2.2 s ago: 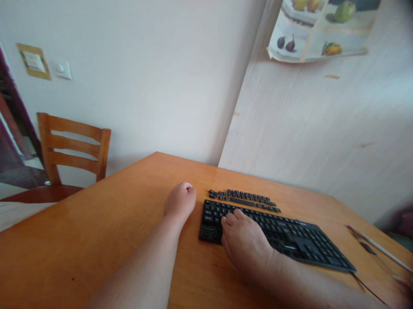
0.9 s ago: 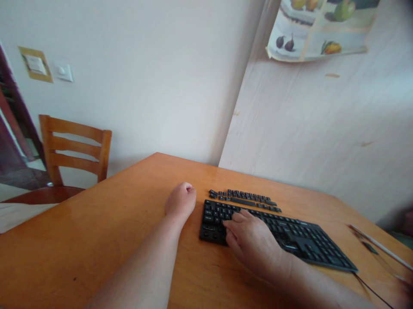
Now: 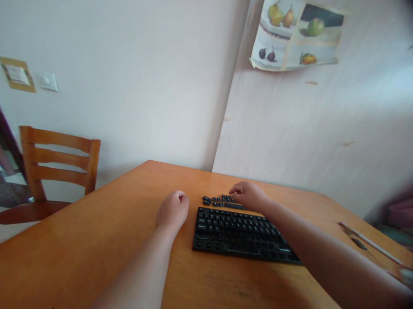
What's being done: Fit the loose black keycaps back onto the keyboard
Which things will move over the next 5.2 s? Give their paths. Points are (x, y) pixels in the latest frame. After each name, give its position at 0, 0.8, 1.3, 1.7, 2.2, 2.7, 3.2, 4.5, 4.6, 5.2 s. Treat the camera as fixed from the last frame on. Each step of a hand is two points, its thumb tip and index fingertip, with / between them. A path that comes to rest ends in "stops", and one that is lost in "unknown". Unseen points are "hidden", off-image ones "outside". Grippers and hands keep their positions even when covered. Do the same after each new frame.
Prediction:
small black keycap: (223, 197) (223, 195) (222, 195) (223, 194) (225, 220) (224, 229) hidden hidden hidden hidden
right hand: (234, 196)/(231, 198) (226, 195)/(225, 195) (224, 196)/(224, 195) (224, 195)/(224, 195) (228, 222)/(225, 220) (226, 231)/(226, 233) (226, 231)/(231, 239) (234, 240)/(228, 238) (236, 238)/(229, 236) (235, 240)/(229, 243)

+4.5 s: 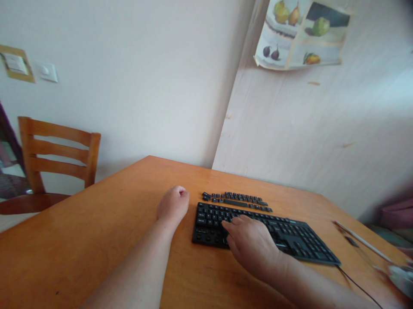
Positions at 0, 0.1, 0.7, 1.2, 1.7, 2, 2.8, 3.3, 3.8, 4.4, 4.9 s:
small black keycap: (226, 195) (226, 195) (226, 195) (226, 195) (227, 193) (227, 192) (225, 193) (230, 224) (228, 224) hidden hidden
right hand: (232, 234)/(226, 232) (234, 233)/(227, 230) (233, 234)/(227, 237) (235, 194)/(232, 196) (231, 193)/(227, 196) (229, 191)/(227, 189) (227, 194)/(225, 194) (233, 227)/(229, 228) (232, 226)/(229, 228) (233, 233)/(231, 233) (237, 240)/(226, 226)

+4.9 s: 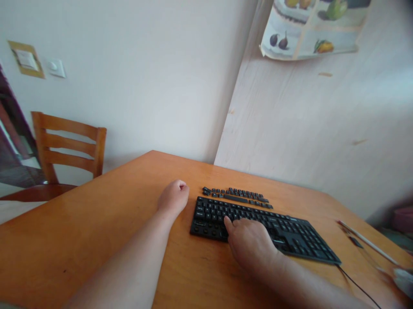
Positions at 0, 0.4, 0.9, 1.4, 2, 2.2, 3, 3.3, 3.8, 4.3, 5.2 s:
left hand: (185, 187)/(188, 191) (186, 188)/(187, 191) (185, 188)/(186, 191) (185, 189)/(187, 191) (186, 189)/(187, 192) (186, 189)/(187, 192) (186, 189)/(187, 191) (185, 188)/(186, 191) (185, 186)/(185, 189) (181, 184)/(180, 188) (176, 197)/(179, 193)
right hand: (235, 234)/(225, 221) (239, 229)/(231, 227) (237, 228)/(230, 230) (233, 227)/(222, 224) (226, 227)/(212, 215) (223, 229)/(208, 218) (238, 225)/(220, 214) (246, 223)/(231, 220) (273, 194)/(260, 194) (317, 170)/(299, 167) (319, 167)/(299, 164)

